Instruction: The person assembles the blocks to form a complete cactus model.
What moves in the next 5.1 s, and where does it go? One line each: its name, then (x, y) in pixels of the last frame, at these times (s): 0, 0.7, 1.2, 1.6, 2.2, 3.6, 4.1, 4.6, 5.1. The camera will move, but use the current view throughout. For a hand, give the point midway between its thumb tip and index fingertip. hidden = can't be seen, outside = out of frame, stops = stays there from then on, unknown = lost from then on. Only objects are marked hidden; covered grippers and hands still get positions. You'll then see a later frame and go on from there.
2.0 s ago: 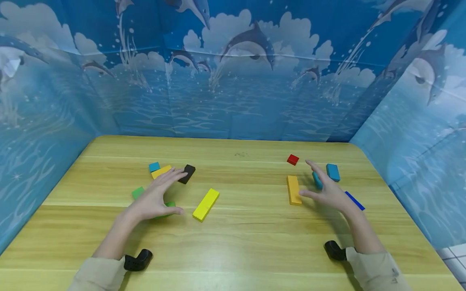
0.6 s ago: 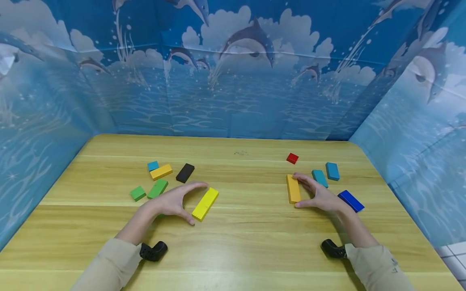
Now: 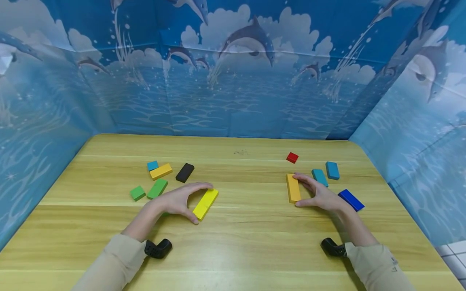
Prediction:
long yellow block: (205, 204) (208, 205) (228, 217) (239, 232) (250, 242) (254, 250) stops
long orange block: (293, 188) (293, 188) (293, 187) (293, 187) (293, 187) (289, 187) (265, 195) (254, 201) (251, 205)
left hand: (214, 205) (217, 208) (239, 220) (250, 235) (261, 246) (266, 254) (265, 255) (264, 244) (264, 243)

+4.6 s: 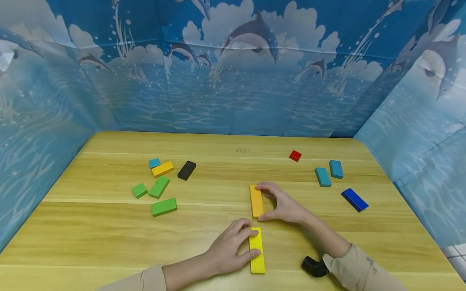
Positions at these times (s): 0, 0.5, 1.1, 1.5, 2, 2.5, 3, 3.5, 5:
long orange block: (256, 200) (253, 204) (252, 207) stops
left hand: (267, 243) (266, 242) (263, 234) (261, 231) stops
right hand: (264, 202) (260, 206) (260, 203) (260, 206) (260, 207) (260, 207) (263, 200) (298, 155) (305, 156)

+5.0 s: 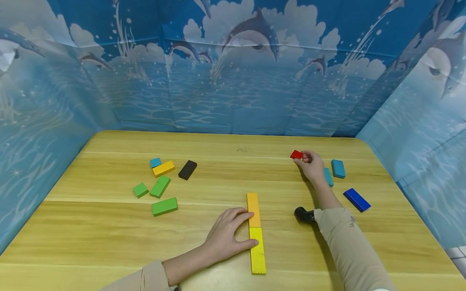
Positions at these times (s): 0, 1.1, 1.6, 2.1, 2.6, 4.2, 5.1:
small red square block: (296, 155) (260, 171) (252, 183) (251, 184) (251, 186) stops
right hand: (306, 156) (269, 171) (261, 183) (261, 182) (261, 184) (261, 187) (308, 173)

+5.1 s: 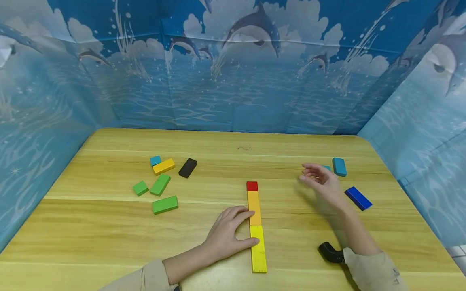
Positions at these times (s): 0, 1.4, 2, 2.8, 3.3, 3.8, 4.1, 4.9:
dark blue block: (358, 198) (358, 198) (359, 197) (336, 188) (288, 193) (273, 200) stops
right hand: (310, 171) (371, 197) (369, 201) (346, 191) (299, 194) (282, 201) stops

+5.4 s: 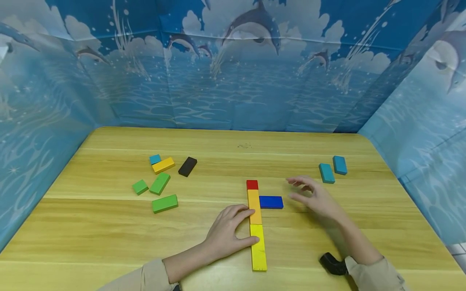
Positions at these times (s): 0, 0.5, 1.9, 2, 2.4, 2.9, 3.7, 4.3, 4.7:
light blue block: (340, 165) (340, 165) (340, 165) (340, 165) (342, 163) (320, 161) (282, 180) (279, 182) (278, 183)
right hand: (296, 187) (340, 167) (348, 163) (348, 163) (350, 162) (328, 160) (289, 180) (286, 183) (288, 178)

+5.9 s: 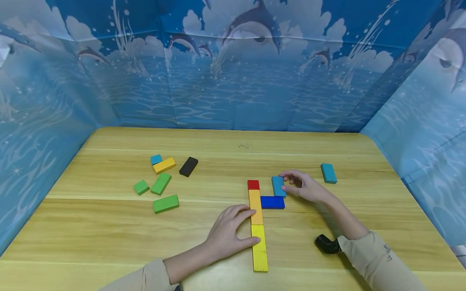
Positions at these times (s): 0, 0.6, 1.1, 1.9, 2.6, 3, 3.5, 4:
teal block: (328, 173) (328, 173) (328, 173) (329, 173) (321, 167) (297, 163) (280, 163) (275, 164)
right hand: (288, 182) (289, 180) (327, 163) (337, 170) (329, 167) (306, 163) (288, 163) (283, 163)

